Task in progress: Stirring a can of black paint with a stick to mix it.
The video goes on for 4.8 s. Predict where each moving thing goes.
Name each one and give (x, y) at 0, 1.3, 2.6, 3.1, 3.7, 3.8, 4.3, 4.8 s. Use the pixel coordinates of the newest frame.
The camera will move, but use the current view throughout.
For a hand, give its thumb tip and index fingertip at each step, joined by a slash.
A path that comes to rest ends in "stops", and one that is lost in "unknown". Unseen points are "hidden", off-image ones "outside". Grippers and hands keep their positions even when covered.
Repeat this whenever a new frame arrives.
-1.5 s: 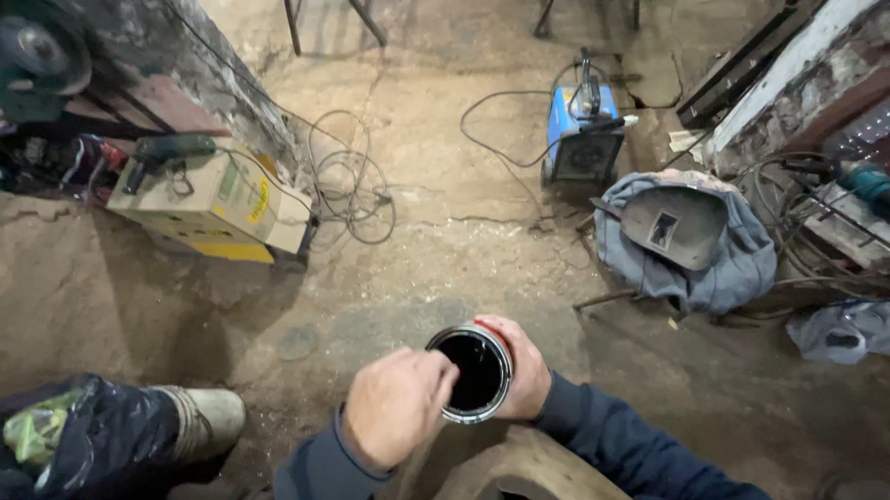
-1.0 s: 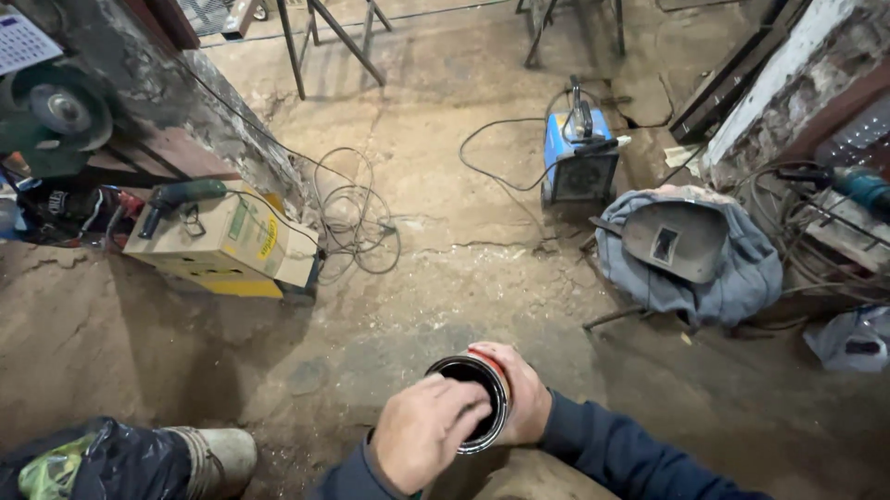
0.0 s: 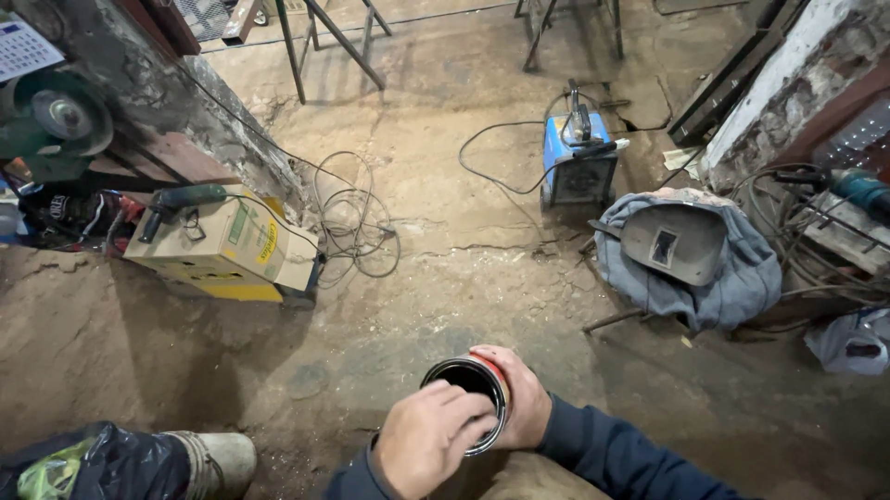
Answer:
left hand: (487, 425)/(485, 413) (485, 425)/(483, 413) (485, 423)/(482, 409) (456, 389)/(449, 387) (459, 382)/(454, 374) (473, 406)/(461, 405) (468, 390)/(464, 380) (482, 418)/(476, 409)

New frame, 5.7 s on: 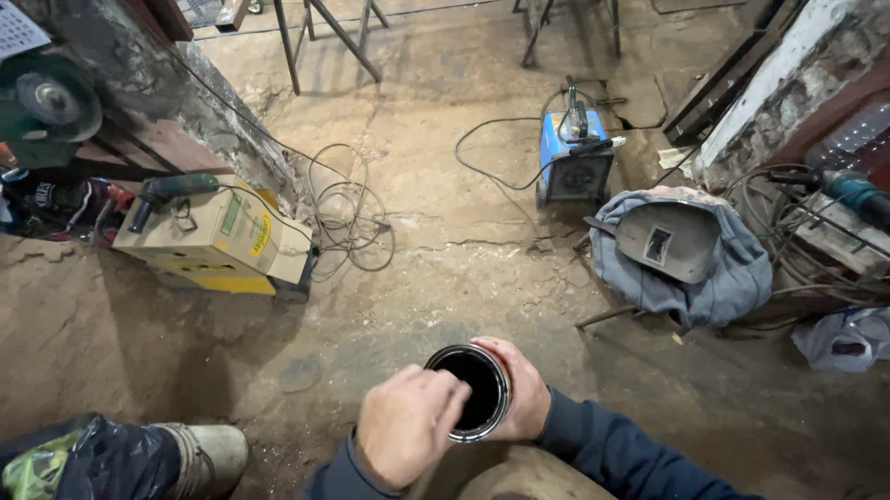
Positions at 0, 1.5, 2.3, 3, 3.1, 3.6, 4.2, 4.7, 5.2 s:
left hand: (461, 394)/(452, 393) (465, 384)/(462, 374) (471, 404)/(461, 401) (483, 417)/(475, 407) (471, 392)/(469, 380) (470, 402)/(461, 398) (456, 383)/(448, 384) (490, 413)/(483, 401) (462, 391)/(454, 389)

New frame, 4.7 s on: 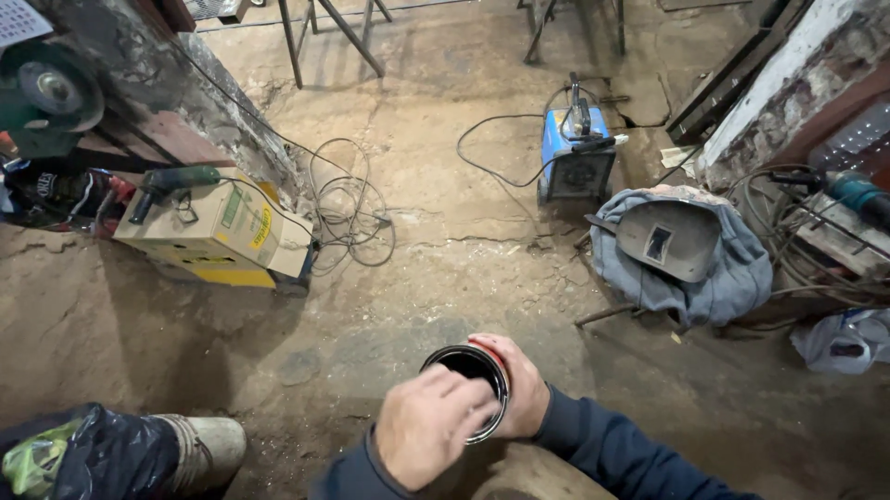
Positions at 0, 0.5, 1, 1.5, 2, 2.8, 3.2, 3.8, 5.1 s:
left hand: (490, 410)/(483, 398) (462, 387)/(454, 385) (483, 398)/(479, 387) (467, 393)/(457, 392) (471, 387)/(471, 374) (461, 389)/(453, 387) (460, 378)/(454, 368) (460, 379)/(456, 371) (484, 406)/(482, 394)

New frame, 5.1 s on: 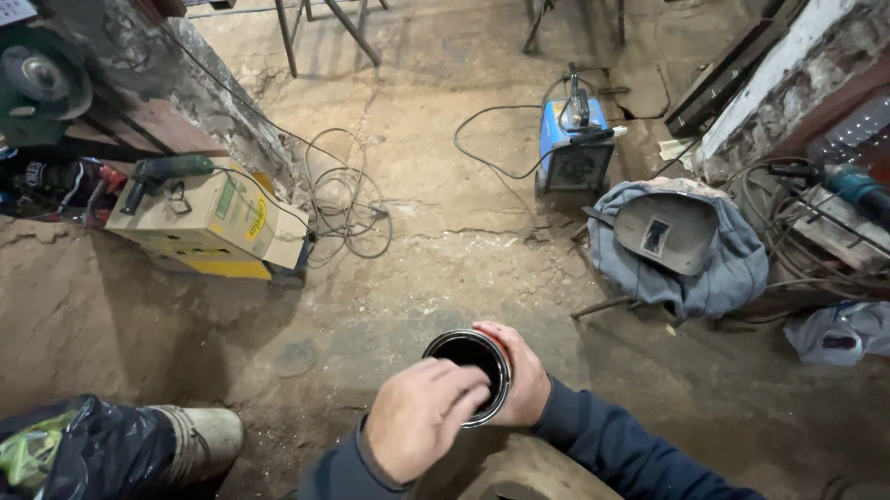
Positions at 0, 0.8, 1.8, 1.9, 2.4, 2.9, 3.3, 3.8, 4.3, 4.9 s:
left hand: (481, 396)/(479, 384) (466, 372)/(464, 359) (477, 389)/(469, 384) (460, 365)/(456, 354) (466, 379)/(458, 380) (483, 399)/(481, 387) (470, 392)/(466, 381) (456, 368)/(453, 358) (487, 410)/(484, 396) (471, 395)/(464, 387)

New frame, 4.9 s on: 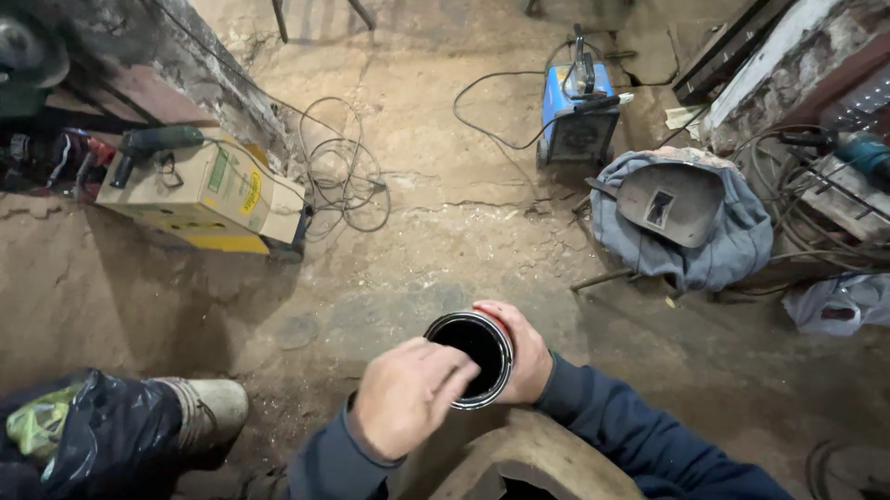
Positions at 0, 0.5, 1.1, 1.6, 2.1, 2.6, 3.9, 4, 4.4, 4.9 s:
open can of black paint: (469, 358) (471, 353) (470, 350) (465, 357) (473, 345) (472, 348) (478, 316) stops
paint-coated stirring stick: hidden hidden hidden hidden hidden hidden (375, 323) (368, 322) (360, 322) (352, 322)
left hand: (470, 374)/(463, 365) (458, 348)/(453, 335) (460, 347)/(457, 333) (485, 387)/(484, 372) (454, 349)/(447, 346) (467, 352)/(466, 342) (254, 363)/(284, 338) (233, 389)/(272, 350) (220, 387)/(262, 348) (206, 391)/(254, 355)
right hand: (463, 378)/(483, 306) (465, 385)/(484, 301) (462, 383)/(486, 300) (464, 387)/(483, 305) (465, 382)/(496, 298) (466, 380)/(489, 297) (469, 361)/(500, 282) stops

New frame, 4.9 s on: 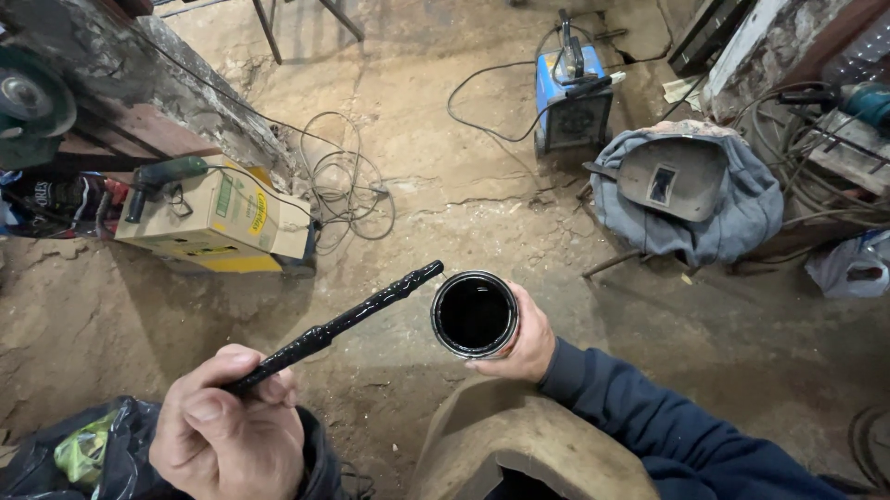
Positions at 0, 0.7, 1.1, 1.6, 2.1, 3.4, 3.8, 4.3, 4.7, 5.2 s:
open can of black paint: (476, 315) (475, 316) (471, 316) (420, 329) outside outside outside outside stops
paint-coated stirring stick: (337, 328) (333, 331) (329, 334) (291, 371) outside outside stops
left hand: (198, 406)/(247, 368) (198, 410)/(244, 368) (196, 409)/(242, 373) (164, 465)/(213, 421) outside outside outside outside outside outside
right hand: (473, 360)/(493, 280) (472, 363)/(491, 281) (472, 363)/(491, 281) (447, 371)/(450, 285) (358, 468)/(301, 397) outside outside outside outside outside

